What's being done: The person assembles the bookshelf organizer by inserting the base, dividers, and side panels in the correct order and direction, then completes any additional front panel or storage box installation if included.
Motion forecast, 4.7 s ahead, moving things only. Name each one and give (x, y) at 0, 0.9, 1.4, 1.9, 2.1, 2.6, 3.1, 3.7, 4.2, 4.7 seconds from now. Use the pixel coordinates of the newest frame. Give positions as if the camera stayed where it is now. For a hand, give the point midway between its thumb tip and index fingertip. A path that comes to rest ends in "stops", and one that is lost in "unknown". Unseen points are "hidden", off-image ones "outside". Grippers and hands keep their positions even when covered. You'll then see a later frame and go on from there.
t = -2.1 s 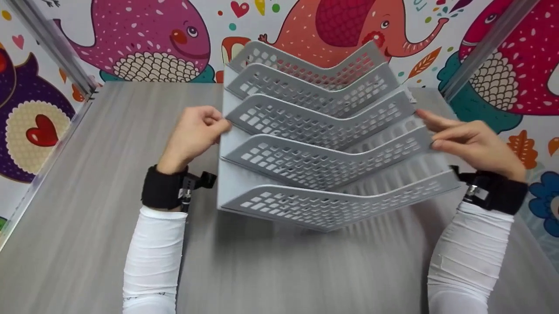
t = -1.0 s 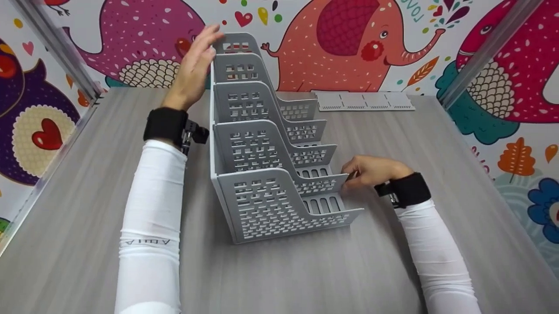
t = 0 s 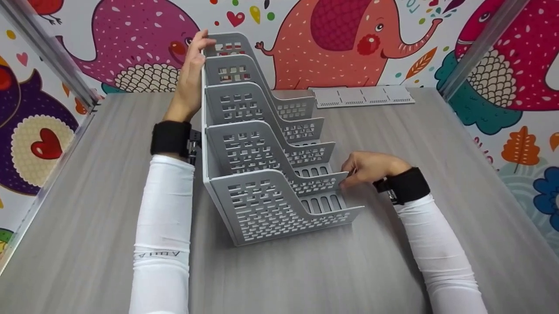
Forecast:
gray slotted file organizer: (263, 145) (263, 148) (262, 147) (263, 146) (263, 146) (262, 146) (264, 144) (263, 126) (261, 118) (261, 113)
left hand: (210, 54) (230, 115) (223, 91) (215, 86) (215, 86) (212, 78) (243, 177) (236, 147) (232, 137) (230, 131)
right hand: (343, 193) (343, 196) (344, 196) (345, 197) (345, 196) (346, 196) (345, 196) (337, 184) (335, 175) (331, 171)

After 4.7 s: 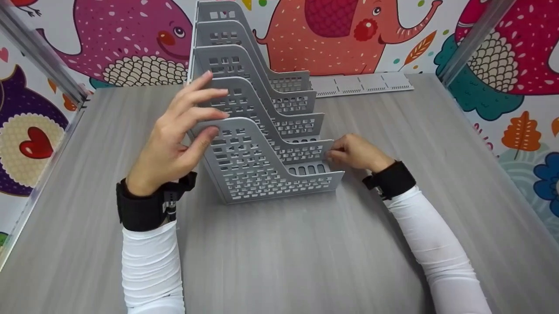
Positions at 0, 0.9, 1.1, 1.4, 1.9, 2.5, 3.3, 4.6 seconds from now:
long gray front panel: (360, 85) (360, 85) (360, 85) (358, 85) (357, 88) (364, 98) (364, 117) (361, 123)
right hand: (328, 163) (328, 126) (321, 121) (321, 113) (323, 114) (333, 126) (348, 150) (357, 130)

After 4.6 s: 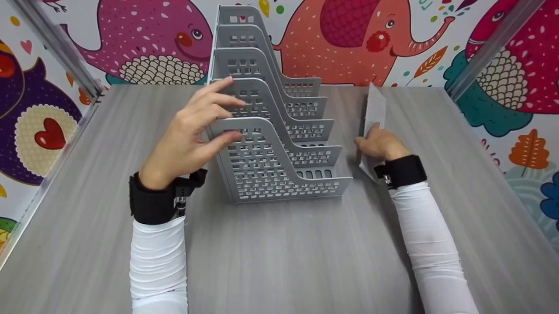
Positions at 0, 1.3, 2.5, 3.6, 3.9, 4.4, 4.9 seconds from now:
long gray front panel: (373, 131) (356, 115) (346, 113) stops
left hand: (237, 134) (233, 114) stops
right hand: (365, 139) (360, 123) (350, 115) (347, 110) stops

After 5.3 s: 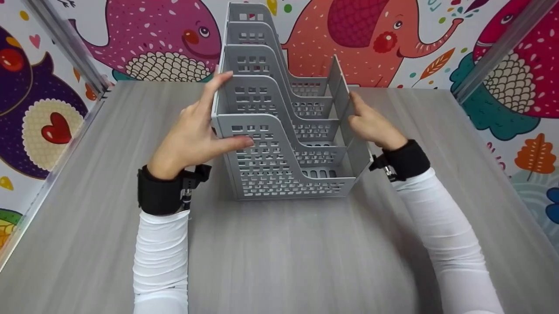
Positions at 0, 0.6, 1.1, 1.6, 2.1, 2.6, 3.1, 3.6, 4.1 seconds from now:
gray slotted file organizer: (275, 105) (274, 105) (276, 105) (275, 106) (275, 106) (275, 103) (291, 100) (313, 89) (315, 78)
long gray front panel: (348, 116) (343, 122) (343, 128) (342, 130) (342, 129) (340, 143) (333, 162) (323, 158) (315, 146)
left hand: (242, 114) (241, 113) (241, 113) (240, 113) (239, 117) (211, 92) (243, 111) (255, 157) (251, 143)
right hand: (350, 107) (336, 113) (330, 121) (327, 124) (328, 126) (338, 136) (333, 158) (340, 139) (359, 138)

